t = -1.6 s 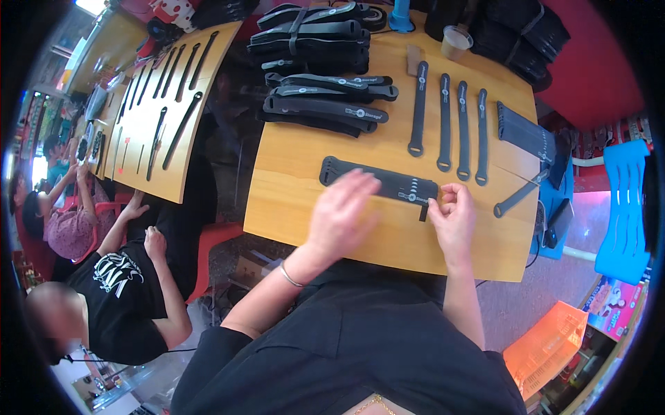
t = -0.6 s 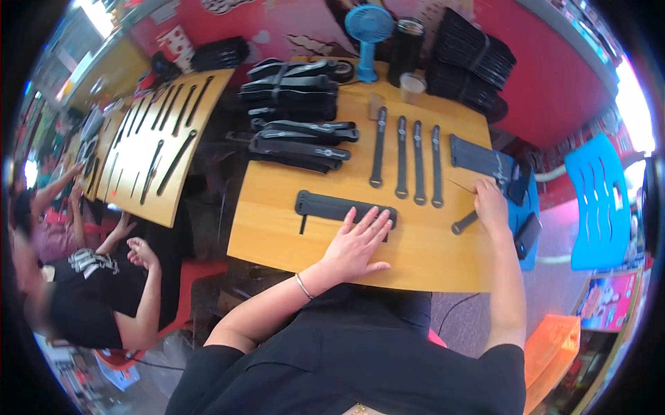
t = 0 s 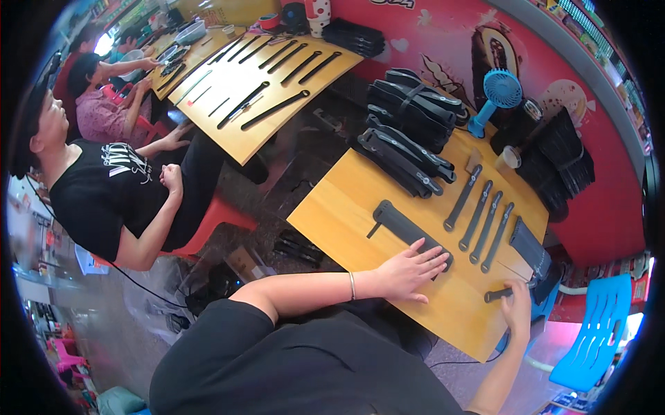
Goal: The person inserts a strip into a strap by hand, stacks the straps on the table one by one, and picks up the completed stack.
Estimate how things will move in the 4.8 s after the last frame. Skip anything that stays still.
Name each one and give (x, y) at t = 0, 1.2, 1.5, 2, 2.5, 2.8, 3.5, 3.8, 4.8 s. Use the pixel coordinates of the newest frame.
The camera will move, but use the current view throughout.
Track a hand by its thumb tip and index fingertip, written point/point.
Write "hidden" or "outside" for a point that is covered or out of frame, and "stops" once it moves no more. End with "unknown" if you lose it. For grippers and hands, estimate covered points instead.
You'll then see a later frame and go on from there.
black hook-and-loop strap: (503, 294) (420, 282) (400, 266) (406, 252) (410, 246) stops
left hand: (430, 298)/(447, 262) (410, 258)/(414, 255) (375, 240)/(381, 238) (368, 223)/(380, 219) (370, 215)/(375, 210) stops
right hand: (511, 293)/(515, 283) (436, 300)/(437, 291) (431, 297)/(430, 292) (442, 284)/(442, 276) (448, 281)/(453, 274) (446, 279)/(454, 275) stops

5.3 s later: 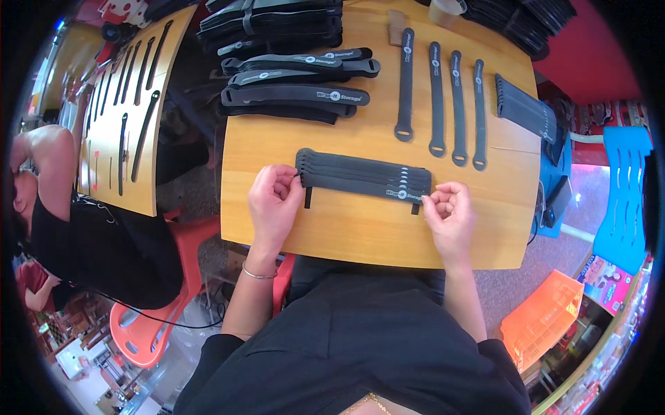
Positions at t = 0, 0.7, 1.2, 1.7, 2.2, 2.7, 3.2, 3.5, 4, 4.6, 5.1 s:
black hook-and-loop strap: (480, 114) (480, 114) (480, 114) (480, 114) (480, 114) (480, 114) (479, 109) (496, 154) (401, 227) (363, 199) (361, 192)
left hand: (299, 178)/(295, 173) (298, 177)/(295, 173) (300, 177)/(296, 173) (297, 179)/(294, 171) (418, 233)/(415, 179) (420, 237)/(428, 187) (423, 239)/(432, 188) (442, 229)/(436, 174) (346, 221)/(354, 212) (299, 182)/(301, 176) (300, 179)/(296, 176)
right hand: (428, 195)/(442, 185) (427, 194)/(439, 186) (426, 193)/(438, 186) (425, 193)/(437, 184) (428, 192)/(442, 177) (482, 150)/(490, 143) (479, 119)/(489, 109) (481, 160)/(484, 151) (454, 223)/(460, 218) (430, 209)/(436, 200) (428, 200)/(439, 191)

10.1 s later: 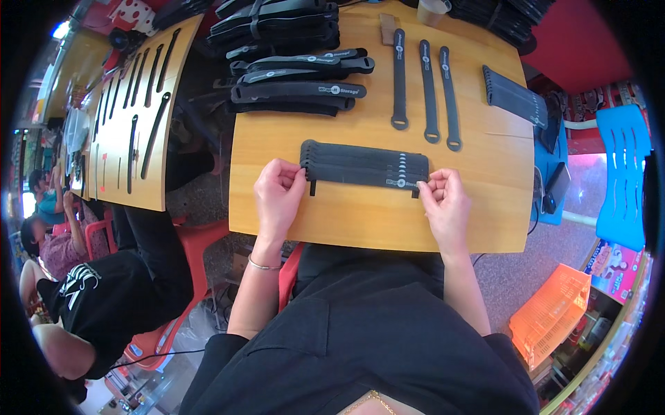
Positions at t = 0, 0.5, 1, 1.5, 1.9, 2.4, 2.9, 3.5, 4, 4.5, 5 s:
black hook-and-loop strap: (450, 98) (450, 98) (450, 98) (450, 98) (450, 98) (467, 105) (423, 220) (370, 196) (362, 185) stops
left hand: (304, 171)/(300, 171) (310, 171)/(300, 164) (387, 225)/(376, 174) (394, 233)/(391, 181) (423, 236)/(422, 182) (417, 220)/(429, 184) (378, 217)/(381, 212) (312, 187)/(314, 177) (302, 177)/(301, 170) stops
right hand: (423, 182)/(435, 175) (424, 181)/(438, 169) (422, 192)/(425, 178) (425, 197)/(424, 190) (457, 119)/(470, 108) (462, 122)/(464, 111) (428, 218)/(433, 211) (433, 202)/(429, 190) (431, 192)/(431, 182) (427, 191)/(437, 183) (427, 187)/(438, 181)

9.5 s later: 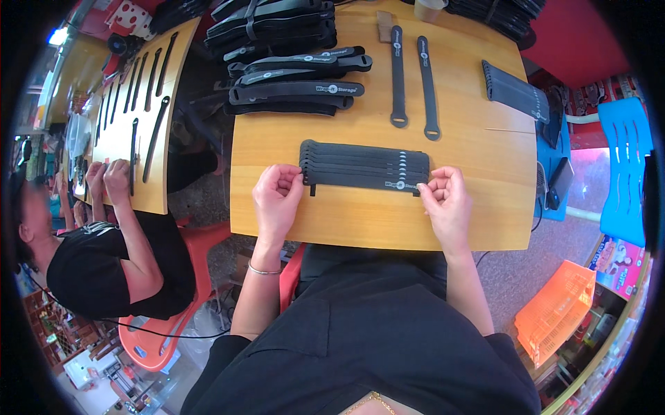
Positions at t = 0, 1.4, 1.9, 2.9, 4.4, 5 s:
black hook-and-loop strap: (428, 87) (428, 87) (428, 87) (428, 87) (483, 197) (407, 221)
left hand: (302, 174)/(300, 171) (302, 172)/(299, 169) (396, 210)/(392, 171) (427, 224)/(421, 174) (410, 224)/(401, 180) (345, 218)/(343, 206)
right hand: (424, 183)/(437, 171) (425, 184)/(431, 178) (426, 184)/(431, 179) (438, 179)/(440, 176) (455, 200)/(467, 179) (426, 219)/(432, 209)

